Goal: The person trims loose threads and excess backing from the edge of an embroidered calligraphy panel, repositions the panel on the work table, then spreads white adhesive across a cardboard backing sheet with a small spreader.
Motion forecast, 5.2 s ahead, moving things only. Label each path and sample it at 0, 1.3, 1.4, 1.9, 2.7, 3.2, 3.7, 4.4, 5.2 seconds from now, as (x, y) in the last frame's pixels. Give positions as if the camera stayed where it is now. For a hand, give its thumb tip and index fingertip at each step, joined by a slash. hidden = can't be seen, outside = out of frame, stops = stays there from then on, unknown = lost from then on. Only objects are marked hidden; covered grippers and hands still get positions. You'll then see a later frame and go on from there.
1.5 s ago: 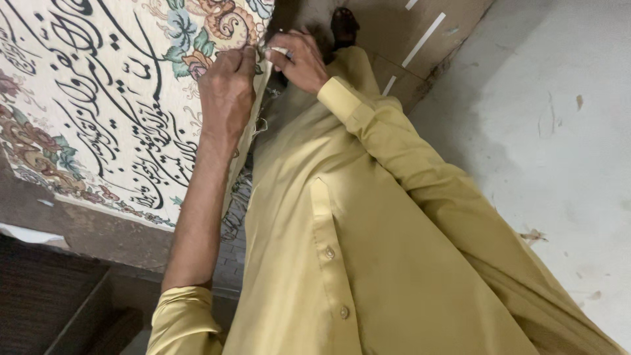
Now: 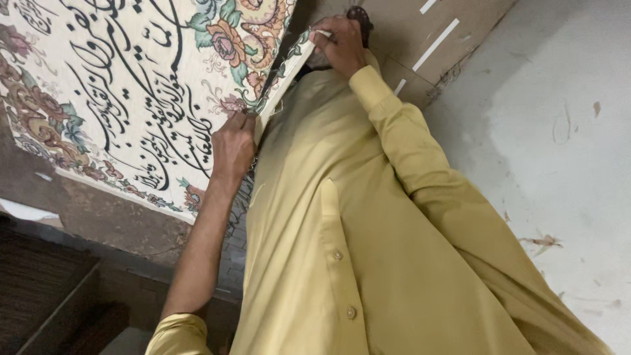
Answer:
small metal cutting blade: (248, 110) (260, 102) (255, 111) (244, 139) (202, 171) (246, 166) (255, 153) (242, 182) (208, 202)
long frayed cream fabric strip: (286, 77) (268, 112) (263, 117) (262, 125) (239, 174) (258, 162) (264, 155) (264, 158) (238, 178)
left hand: (248, 122)/(252, 111) (255, 123)/(253, 120) (249, 126)/(252, 119) (227, 161)/(236, 149) (198, 183)/(196, 175) (237, 177)/(240, 169) (242, 164)/(249, 156) (235, 195)/(240, 190) (203, 213)/(200, 206)
right hand: (307, 29)/(309, 27) (265, 109)/(264, 108) (263, 112)/(264, 110) (271, 106)/(272, 106) (226, 166)/(236, 141) (253, 164)/(261, 153) (261, 155)/(265, 147) (266, 154)/(272, 146) (227, 183)/(234, 151)

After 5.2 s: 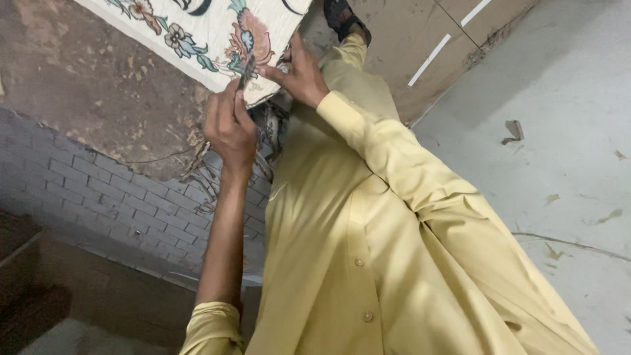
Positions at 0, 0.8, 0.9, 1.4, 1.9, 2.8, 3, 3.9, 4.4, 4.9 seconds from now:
embroidered calligraphy panel: (207, 25) (207, 25) (207, 25) (207, 25) (207, 25) (207, 25) (207, 25) (207, 25) (207, 25) outside
small metal cutting blade: (246, 73) (269, 66) (271, 64) (274, 66) (267, 79) (244, 122) hidden hidden outside outside
long frayed cream fabric strip: (279, 71) (282, 75) (281, 74) (283, 76) (281, 80) (283, 101) (258, 134) hidden hidden hidden
left hand: (234, 91)/(233, 77) (258, 79)/(263, 68) (259, 78)/(266, 68) (257, 74)/(266, 69) (247, 93)/(258, 85) (228, 139)/(233, 132) (198, 154)/(194, 142) (74, 196)/(86, 194) outside outside
right hand: (263, 73)/(281, 27) (275, 71)/(288, 68) (275, 72)/(287, 67) (283, 74)/(280, 31) (285, 75)/(275, 33) (286, 95)/(279, 39) (237, 154)/(223, 134) outside outside outside

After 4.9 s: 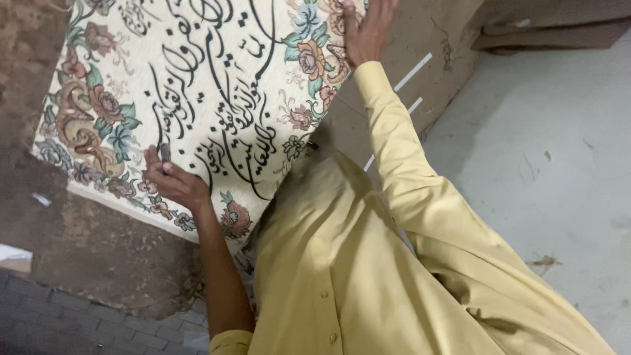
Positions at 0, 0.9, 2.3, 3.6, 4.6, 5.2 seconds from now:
embroidered calligraphy panel: (207, 79) (229, 41) (171, 62) stops
small metal cutting blade: (165, 155) hidden (209, 166) (346, 56) (335, 61) (333, 67)
left hand: (162, 165)/(165, 166) (100, 170)/(99, 170) (210, 175)/(208, 177) (339, 65)/(343, 51) (329, 65)/(336, 61) (323, 81)/(331, 69)
right hand: outside (352, 91)/(337, 40) (340, 50)/(340, 43) (334, 74)/(335, 69) (333, 72)/(335, 62) (337, 66)/(339, 64)

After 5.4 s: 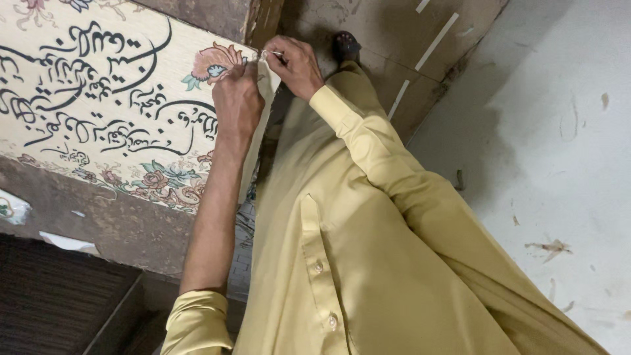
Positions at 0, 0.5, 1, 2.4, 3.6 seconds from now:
small metal cutting blade: (254, 61) (244, 119) (243, 120) (249, 127) (237, 166)
short cream fabric strip: (264, 106) (266, 106) (259, 135) (262, 136) (252, 172)
left hand: (246, 87)/(252, 72) (234, 134)/(239, 119) (238, 133)/(236, 119) (241, 137)/(244, 129) (228, 177)/(230, 169)
right hand: (266, 53)/(267, 48) (279, 49)/(282, 44) (248, 117)/(251, 103) (273, 112)/(239, 78) (248, 151)/(238, 117)

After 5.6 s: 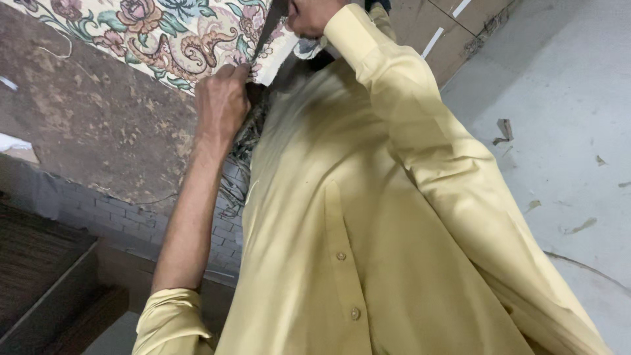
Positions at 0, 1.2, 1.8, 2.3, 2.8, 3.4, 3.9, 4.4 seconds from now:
small metal cutting blade: (252, 63) (102, 145) hidden hidden hidden hidden hidden hidden
left hand: (230, 86)/(243, 72) (108, 160)/(102, 149) (103, 134)/(76, 129) unknown

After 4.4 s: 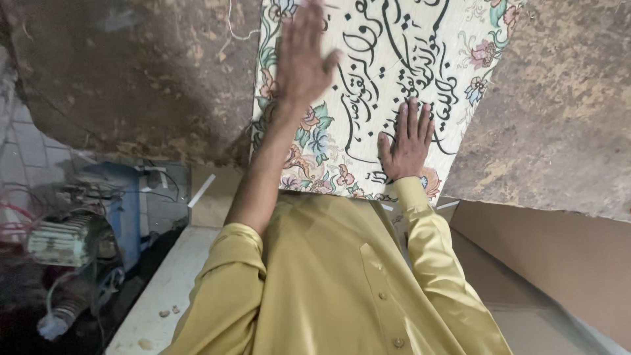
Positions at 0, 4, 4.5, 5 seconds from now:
embroidered calligraphy panel: (380, 74) (380, 74) (322, 67) (310, 72)
right hand: (382, 133)/(406, 104) (378, 140)/(406, 111) (364, 137)/(392, 110) (374, 180)/(403, 152)

